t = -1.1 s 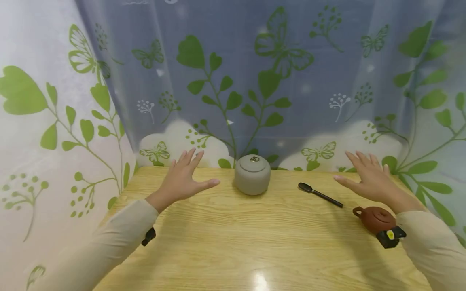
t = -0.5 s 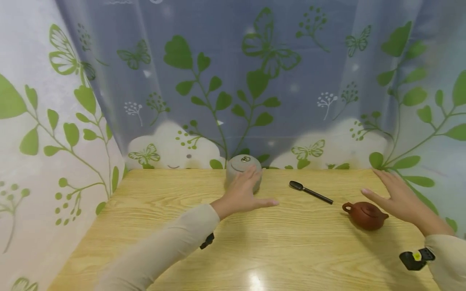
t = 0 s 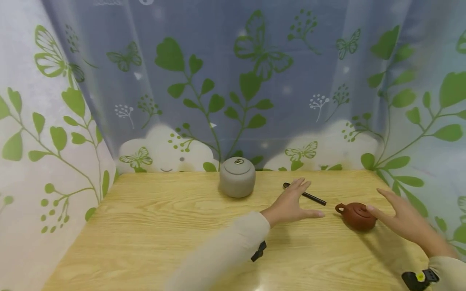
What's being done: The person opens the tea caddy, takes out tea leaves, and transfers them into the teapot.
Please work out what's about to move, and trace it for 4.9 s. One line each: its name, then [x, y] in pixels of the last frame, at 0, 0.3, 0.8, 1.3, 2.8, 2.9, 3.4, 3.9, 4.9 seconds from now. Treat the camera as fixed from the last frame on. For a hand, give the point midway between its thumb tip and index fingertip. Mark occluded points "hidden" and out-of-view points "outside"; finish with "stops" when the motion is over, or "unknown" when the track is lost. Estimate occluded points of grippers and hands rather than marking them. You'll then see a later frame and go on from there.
red clay teapot lid: [362, 210] [362, 210] [362, 210] [362, 210] [361, 212] [361, 212] [368, 208] [387, 214] [386, 224]
left hand: [313, 194] [330, 198] [332, 206] [336, 209] [340, 216] stops
right hand: [366, 193] [365, 201] [360, 204] [356, 206] [355, 204] [355, 204] [364, 201] [382, 206] [380, 215]

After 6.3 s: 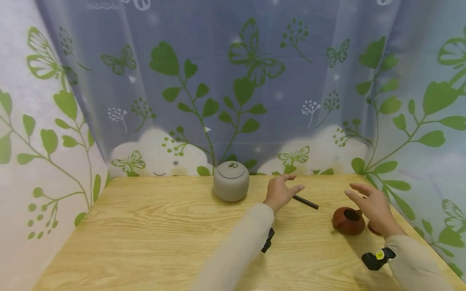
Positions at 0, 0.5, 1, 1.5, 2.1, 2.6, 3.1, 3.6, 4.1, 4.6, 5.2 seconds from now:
gray tea caddy lid with ring pull: [232, 170] [232, 170] [232, 170] [232, 170] [232, 170] [231, 169] [230, 170] [230, 170] [231, 169] [234, 166] [247, 168]
left hand: [298, 178] [269, 160] [238, 156] [219, 165] [222, 175] stops
right hand: [342, 184] [304, 176] [274, 171] [256, 173] [239, 171] [235, 169] [231, 167] [231, 167] [231, 166] [235, 163] [247, 166]

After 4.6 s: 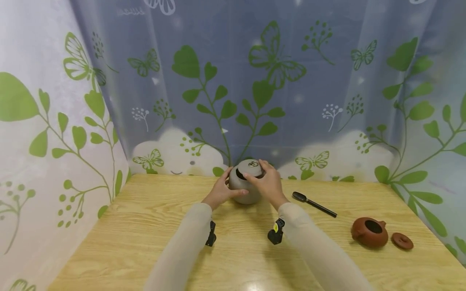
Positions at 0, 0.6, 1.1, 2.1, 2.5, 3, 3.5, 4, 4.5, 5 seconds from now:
gray tea caddy lid with ring pull: [250, 168] [263, 171] [274, 183] [273, 209] [273, 211] stops
right hand: [251, 165] [263, 168] [274, 180] [273, 203] [273, 205] [272, 208] [272, 209] [285, 197] [309, 196] [313, 201]

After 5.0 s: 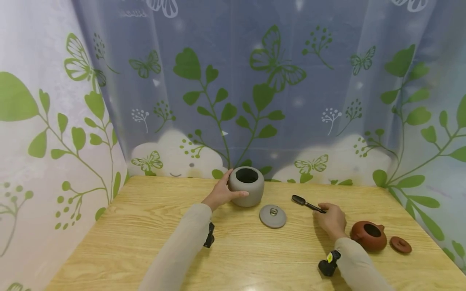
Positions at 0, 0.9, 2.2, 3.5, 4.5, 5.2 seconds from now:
black tea scoop: [313, 207] [312, 207] [296, 189] [282, 175] [260, 173] [260, 174]
right hand: [312, 204] [311, 207] [296, 186] [284, 172] [260, 169] [255, 175]

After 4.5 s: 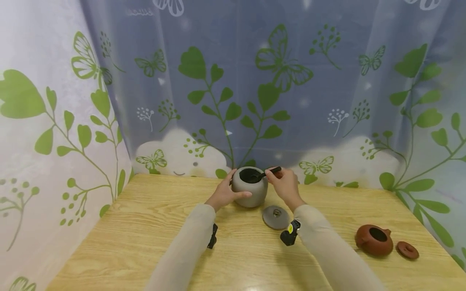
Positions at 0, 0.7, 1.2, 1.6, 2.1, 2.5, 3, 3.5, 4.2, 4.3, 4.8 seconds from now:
right hand: [264, 170] [259, 175] [259, 176] [258, 174] [264, 173] [268, 171] [257, 175] [260, 174] [268, 172] [269, 172] [274, 171]

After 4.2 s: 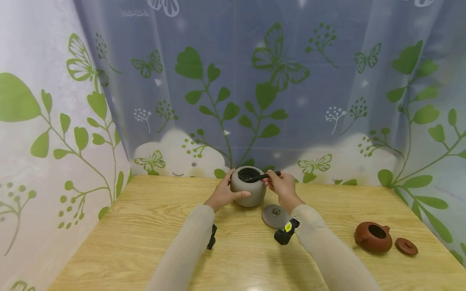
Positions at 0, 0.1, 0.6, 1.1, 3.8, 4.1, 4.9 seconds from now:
black tea scoop: [262, 176] [263, 176] [265, 176] [271, 175] hidden [414, 238] [403, 231]
right hand: [266, 172] [267, 171] [273, 170] [279, 169] unknown

